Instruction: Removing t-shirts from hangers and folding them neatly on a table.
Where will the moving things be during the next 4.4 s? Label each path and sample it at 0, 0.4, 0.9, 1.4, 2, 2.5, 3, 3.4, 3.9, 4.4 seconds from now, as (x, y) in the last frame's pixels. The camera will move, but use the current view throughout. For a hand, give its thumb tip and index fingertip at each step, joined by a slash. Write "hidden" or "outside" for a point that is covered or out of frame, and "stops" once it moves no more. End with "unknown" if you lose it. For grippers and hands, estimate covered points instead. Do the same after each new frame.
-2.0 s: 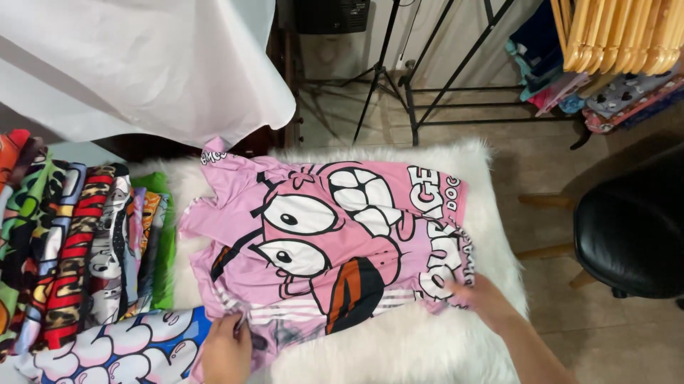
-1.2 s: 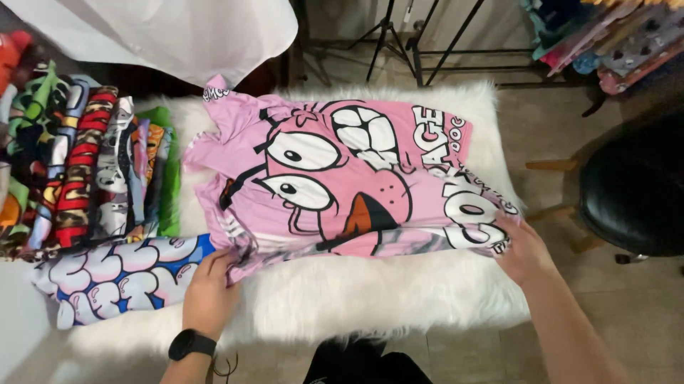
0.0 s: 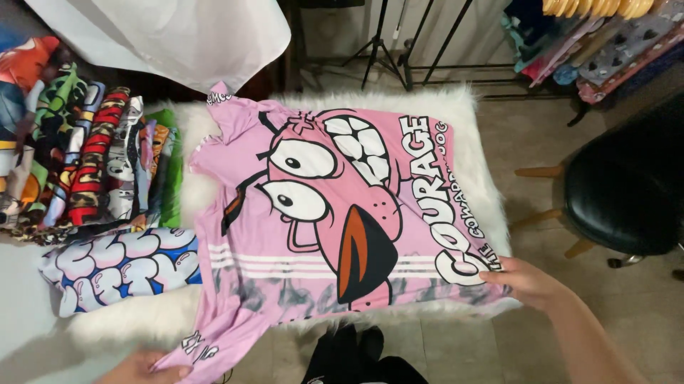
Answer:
pink cartoon dog t-shirt: (333, 208) (331, 201) (326, 184) (325, 186) (336, 207) (341, 196) (346, 185) (348, 202) stops
left hand: (187, 358)/(185, 359) (155, 307)/(176, 312) (262, 256)/(251, 230) (240, 269)/(246, 253) (261, 237)/(261, 228) (305, 143)/(312, 119) (247, 117)/(240, 110) (250, 173)/(248, 161) (283, 214)/(272, 206) (340, 197)/(335, 182)
right hand: (480, 273)/(471, 261) (500, 243)/(488, 243) (460, 222)/(472, 219) (486, 226)/(492, 234) (466, 196)/(474, 186) (427, 163)/(429, 137) (483, 129)/(484, 122) (493, 164)/(498, 156) (467, 186)/(477, 177) (452, 191)/(458, 174)

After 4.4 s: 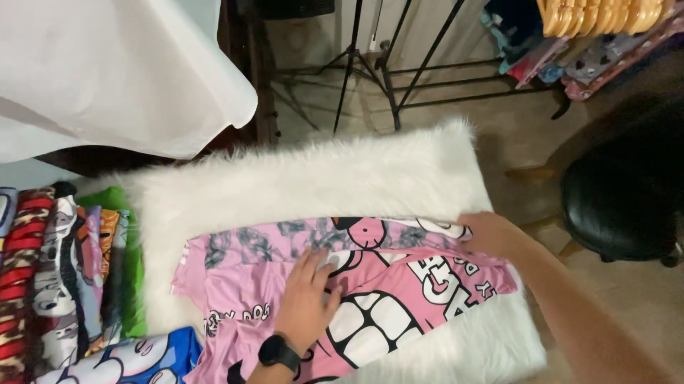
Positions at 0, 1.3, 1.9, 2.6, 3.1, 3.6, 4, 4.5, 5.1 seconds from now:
pink cartoon dog t-shirt: (342, 288) (363, 290) (326, 294) (327, 299) (392, 281) (389, 287) (389, 283) (387, 277) (363, 268)
left hand: (336, 288)/(328, 269) (388, 312)/(369, 279) (273, 337)/(248, 321) (306, 365)/(294, 349) (455, 361)/(453, 339) (356, 284)/(336, 275) (359, 266)/(353, 265) (374, 271)/(377, 263) (316, 322)/(323, 320)
right hand: (459, 253)/(462, 228) (468, 246)/(468, 231) (300, 321)/(297, 292) (263, 241)/(253, 237) (432, 205)/(425, 203) (407, 253)/(424, 245) (415, 247)/(424, 241) (420, 298)/(409, 278) (410, 235)/(405, 233)

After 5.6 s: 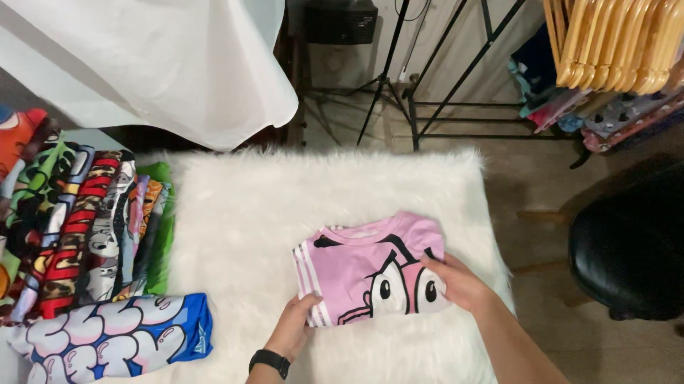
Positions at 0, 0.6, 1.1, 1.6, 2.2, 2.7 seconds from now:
pink cartoon dog t-shirt: (372, 271) (384, 292) (376, 283) (379, 294) (383, 307) (298, 346)
left hand: (317, 297)/(326, 290) (331, 308)/(307, 278) (348, 315)/(328, 265) (341, 318)/(329, 290) (349, 323)/(325, 290) (255, 380)/(243, 333)
right hand: (420, 263)/(415, 258) (436, 283)/(443, 255) (422, 296)/(418, 262) (419, 306)/(418, 276) (412, 304)/(411, 280) (336, 345)/(330, 302)

